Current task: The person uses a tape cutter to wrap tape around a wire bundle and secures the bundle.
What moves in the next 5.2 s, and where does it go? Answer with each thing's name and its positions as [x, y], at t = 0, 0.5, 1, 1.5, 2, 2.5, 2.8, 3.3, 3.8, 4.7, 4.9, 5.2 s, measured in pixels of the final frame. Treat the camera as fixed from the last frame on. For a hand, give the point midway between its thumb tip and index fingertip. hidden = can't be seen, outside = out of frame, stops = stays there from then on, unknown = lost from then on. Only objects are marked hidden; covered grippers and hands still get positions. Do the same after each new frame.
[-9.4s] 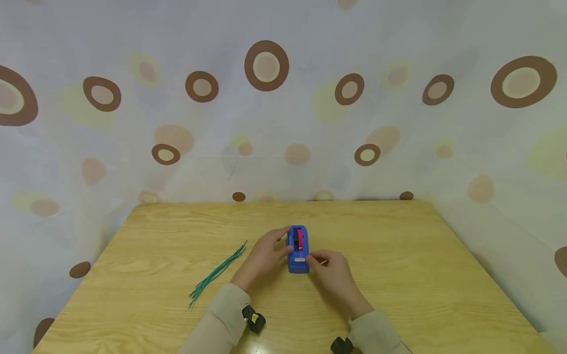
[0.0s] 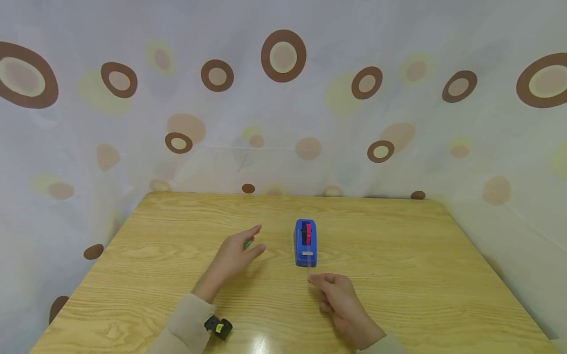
left hand: [271, 234] [261, 234] [251, 236] [245, 241] [241, 245] [239, 250] [238, 253] [237, 256] [236, 258] stops

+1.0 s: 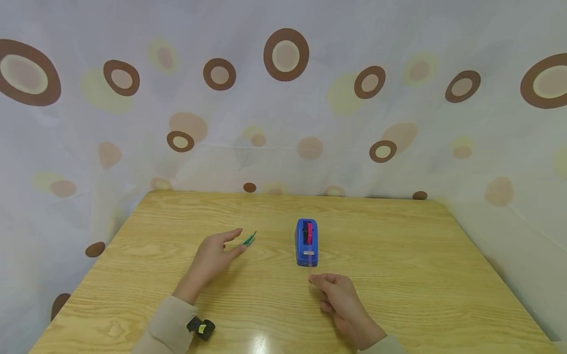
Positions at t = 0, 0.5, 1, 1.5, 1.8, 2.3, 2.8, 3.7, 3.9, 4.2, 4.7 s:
left hand: [252, 236] [247, 240] [242, 244] [240, 249] [239, 252] [239, 255] [237, 257] stops

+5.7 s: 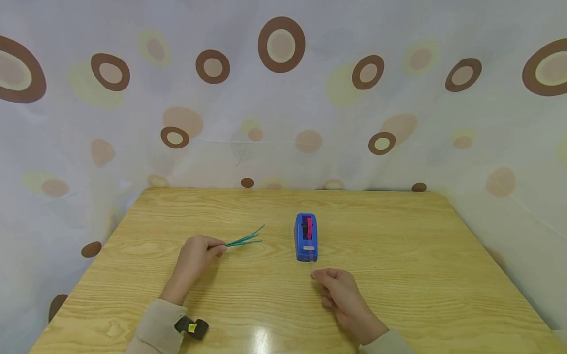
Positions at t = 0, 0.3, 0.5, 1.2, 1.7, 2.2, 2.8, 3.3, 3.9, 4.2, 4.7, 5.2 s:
green wire bundle: [224, 246] [224, 246] [225, 247] [229, 250] [238, 254] [244, 258] [251, 262] [258, 263] [267, 263] [270, 263] [276, 262] [281, 262]
left hand: [234, 244] [235, 245] [235, 244] [238, 247] [246, 251] [252, 255] [258, 260] [265, 260] [274, 260] [277, 261] [282, 260] [286, 260]

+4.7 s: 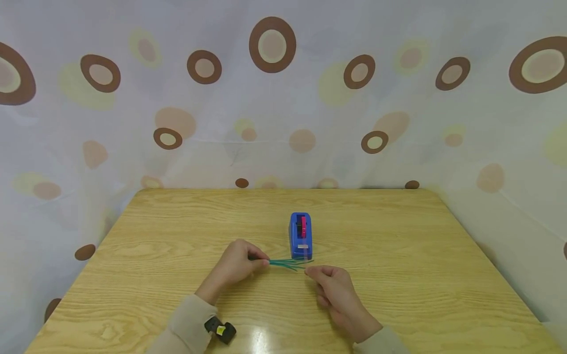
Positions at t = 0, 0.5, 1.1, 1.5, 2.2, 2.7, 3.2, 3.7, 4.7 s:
green wire bundle: [270, 262] [275, 262] [281, 261] [285, 261] [290, 261] [295, 262] [299, 262] [302, 262] [304, 263]
left hand: [276, 259] [281, 259] [287, 258] [290, 258] [296, 259] [300, 260] [304, 261] [307, 260] [309, 261]

